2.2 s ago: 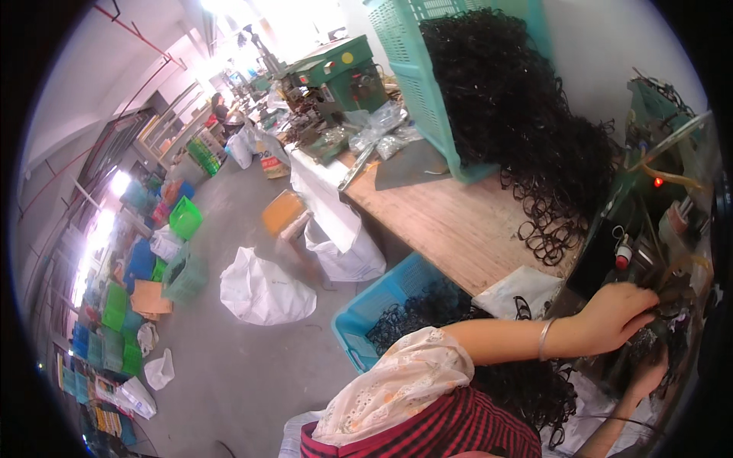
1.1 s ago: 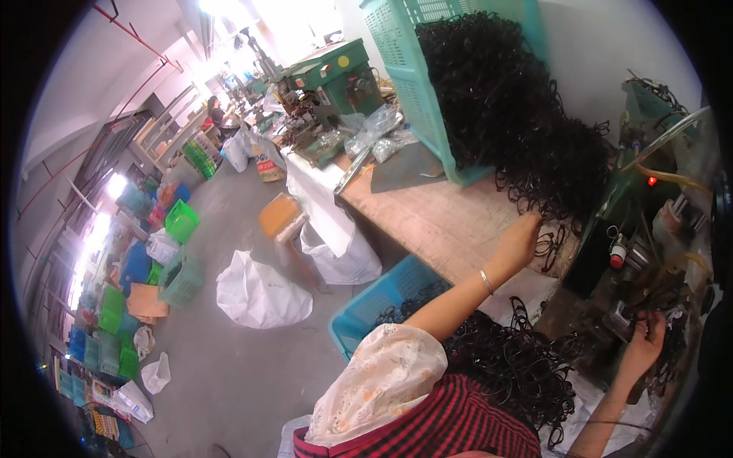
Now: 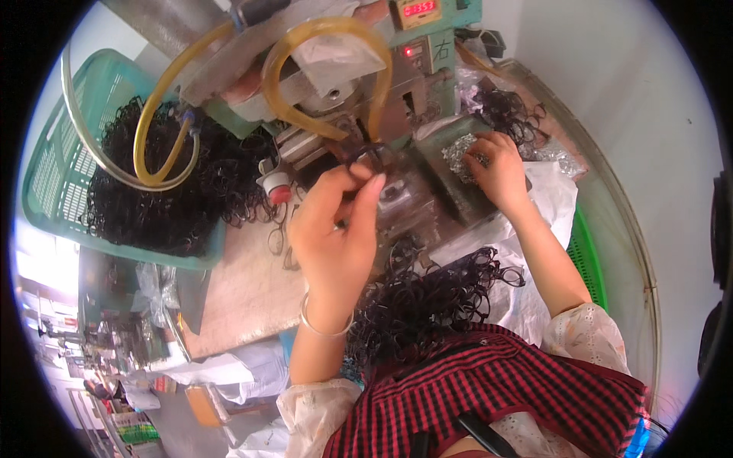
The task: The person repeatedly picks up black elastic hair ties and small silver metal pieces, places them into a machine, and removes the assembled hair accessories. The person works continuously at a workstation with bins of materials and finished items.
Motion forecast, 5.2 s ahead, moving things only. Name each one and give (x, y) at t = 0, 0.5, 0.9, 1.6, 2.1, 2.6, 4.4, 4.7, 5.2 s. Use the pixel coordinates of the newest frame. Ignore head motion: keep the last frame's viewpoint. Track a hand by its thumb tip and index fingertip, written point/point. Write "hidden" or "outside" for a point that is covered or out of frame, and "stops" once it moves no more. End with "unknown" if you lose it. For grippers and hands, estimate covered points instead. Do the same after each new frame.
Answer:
dark eyeglass frame: hidden (293, 241) (293, 241) (278, 233) (261, 240) (376, 163) (369, 200) hidden hidden
dark eyeglass frame: hidden hidden hidden hidden hidden hidden (252, 209) (292, 242) (378, 162)
left hand: (374, 180)/(366, 177) (325, 237)/(315, 226) (284, 249)/(291, 247) (272, 229)/(267, 231) (240, 250)/(229, 240) (378, 179)/(369, 167) (234, 221)/(230, 222) (298, 243)/(287, 235) (383, 176)/(371, 169)
right hand: (471, 161)/(474, 153) (478, 158)/(480, 151) (467, 160)/(466, 150) (403, 182)/(398, 156) (406, 217)/(396, 167) (477, 160)/(480, 154) (393, 184)/(388, 153) (479, 175)/(475, 158) (474, 154)/(476, 150)

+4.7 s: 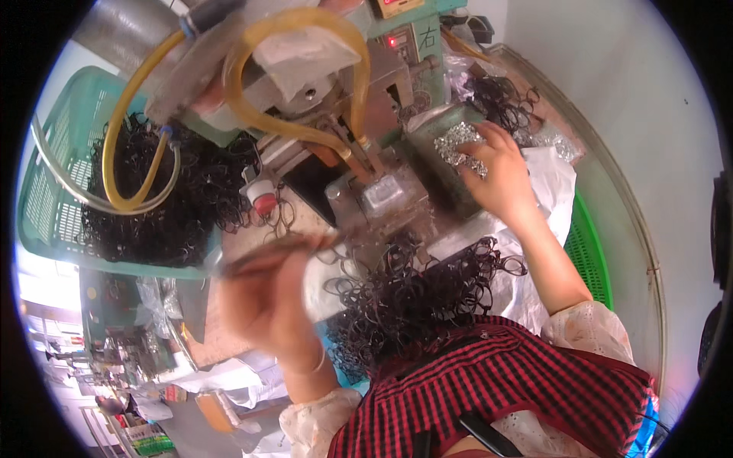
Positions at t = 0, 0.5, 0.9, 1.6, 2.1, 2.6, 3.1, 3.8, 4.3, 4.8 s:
dark eyeglass frame: (278, 252) (362, 160) (363, 161) (363, 161) hidden hidden hidden hidden hidden hidden
dark eyeglass frame: hidden hidden hidden hidden (263, 235) (321, 200) (364, 156) stops
dark eyeglass frame: hidden hidden hidden hidden hidden hidden hidden hidden (276, 241) (234, 215)
left hand: (286, 251)/(274, 244) (369, 174)/(357, 168) (277, 240)/(273, 233) (257, 214)/(255, 210) (245, 227)/(253, 222) (337, 210)/(320, 215) (371, 185)/(354, 181) (268, 219)/(255, 214) (267, 244)/(270, 240) (222, 225)/(202, 215)
right hand: (472, 164)/(467, 147) (465, 142)/(467, 138) (475, 152)/(473, 146) (465, 177)/(459, 170) (388, 180)/(382, 148) (461, 160)/(463, 147) (465, 149)/(463, 141) (474, 146)/(470, 137) (413, 163)/(406, 157) (379, 191)/(375, 151)

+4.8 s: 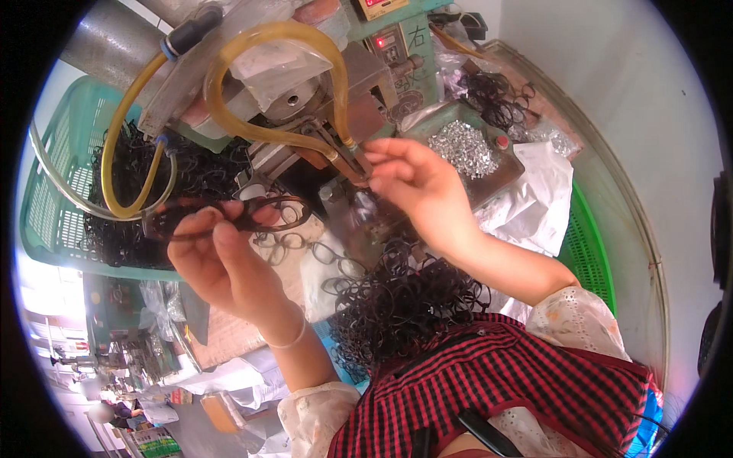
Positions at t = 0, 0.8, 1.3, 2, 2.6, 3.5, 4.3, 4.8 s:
dark eyeglass frame: (229, 218) (361, 162) (355, 166) (355, 166) (355, 166) hidden hidden hidden
dark eyeglass frame: hidden (261, 267) (261, 267) (262, 260) (220, 238) (372, 149) stops
left hand: (219, 227)/(200, 217) (365, 176)/(353, 174) (324, 361)/(320, 338) (255, 251)/(255, 250) (222, 254)/(199, 237) (343, 215)/(316, 207) (280, 253)/(283, 243) (260, 238)/(256, 237)
right hand: (373, 191)/(369, 151) (470, 142)/(470, 133) (468, 141)/(466, 134) (416, 169)/(405, 154) (389, 197)/(378, 151) (465, 148)/(465, 141) (470, 144)/(466, 136) (389, 173)/(387, 143)

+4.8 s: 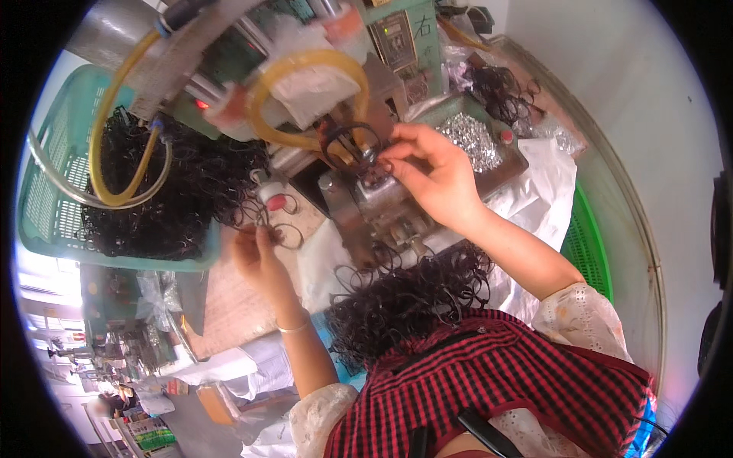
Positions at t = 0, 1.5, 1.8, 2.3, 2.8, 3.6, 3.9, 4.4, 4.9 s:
dark eyeglass frame: (270, 234) (255, 232) (243, 197) (310, 186) (355, 143) (364, 145) (364, 145) (364, 145) hidden
dark eyeglass frame: hidden hidden hidden hidden hidden hidden hidden (264, 223) (301, 204)
left hand: (258, 229)/(253, 227) (247, 237)/(219, 237) (229, 202)/(214, 200) (334, 197)/(320, 201) (357, 162)/(345, 157) (247, 238)/(241, 245) (262, 202)/(257, 200) (267, 231)/(269, 243) (323, 212)/(308, 208)
right hand: (391, 164)/(390, 133) (383, 178)/(379, 161) (374, 177)/(369, 144) (495, 171)/(498, 154) (450, 139)/(449, 133) (482, 145)/(481, 135) (484, 172)/(477, 158) (379, 172)/(376, 133) (465, 149)/(467, 138)

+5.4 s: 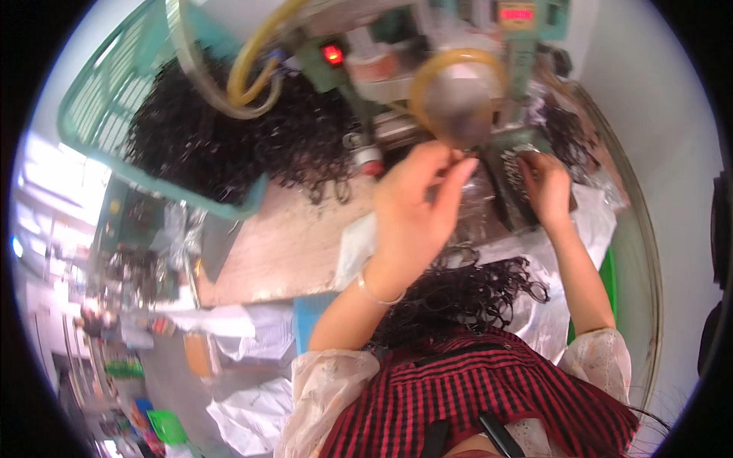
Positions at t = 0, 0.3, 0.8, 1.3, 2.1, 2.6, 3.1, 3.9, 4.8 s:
dark eyeglass frame: hidden hidden hidden hidden (400, 176) (457, 134) (460, 140) (460, 140) hidden
dark eyeglass frame: hidden hidden hidden hidden hidden hidden hidden (301, 198) (433, 151)
left hand: (464, 168)/(454, 153) (318, 186)/(310, 175) (321, 182)/(319, 182) (293, 159)/(295, 168) (409, 190)/(397, 184) (454, 159)/(444, 148) (269, 205)/(264, 204) (304, 205)/(308, 198) (446, 165)/(435, 153)
right hand: (525, 165)/(526, 158) (551, 180)/(548, 173) (558, 191)/(558, 182) (469, 167)/(472, 141) (532, 193)/(538, 184) (512, 167)/(507, 157) (530, 158)/(527, 150) (467, 169)/(468, 141) (529, 167)/(535, 165)

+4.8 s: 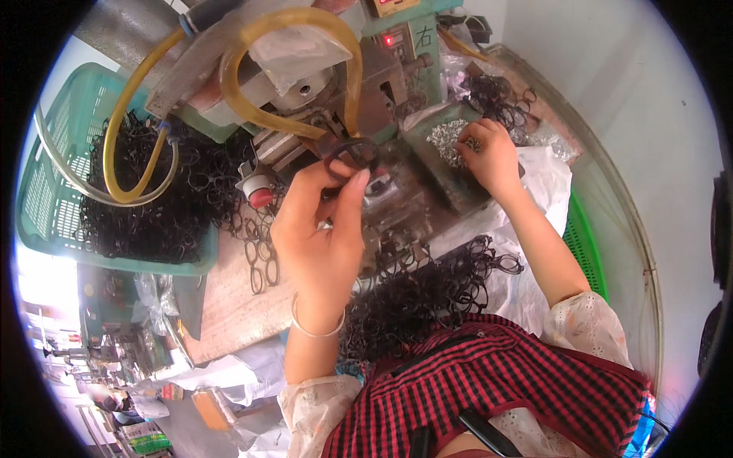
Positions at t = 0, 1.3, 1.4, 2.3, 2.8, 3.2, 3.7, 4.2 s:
dark eyeglass frame: (355, 160) (377, 138) (377, 138) (377, 138) hidden hidden hidden hidden
dark eyeglass frame: hidden hidden hidden (307, 237) (347, 176) (356, 166) (380, 123) (412, 110)
left hand: (358, 178)/(343, 170) (248, 237)/(243, 228) (245, 236)/(240, 229) (331, 256)/(310, 239) (359, 194)/(347, 188) (363, 189)/(351, 183) (368, 183)/(351, 180) (337, 375)/(337, 343)
right hand: (464, 145)/(470, 140) (448, 160)/(441, 147) (431, 158)/(424, 141) (470, 157)/(469, 143) (463, 150)/(465, 144) (465, 137)/(466, 130) (475, 141)/(474, 132) (469, 137)/(466, 129)

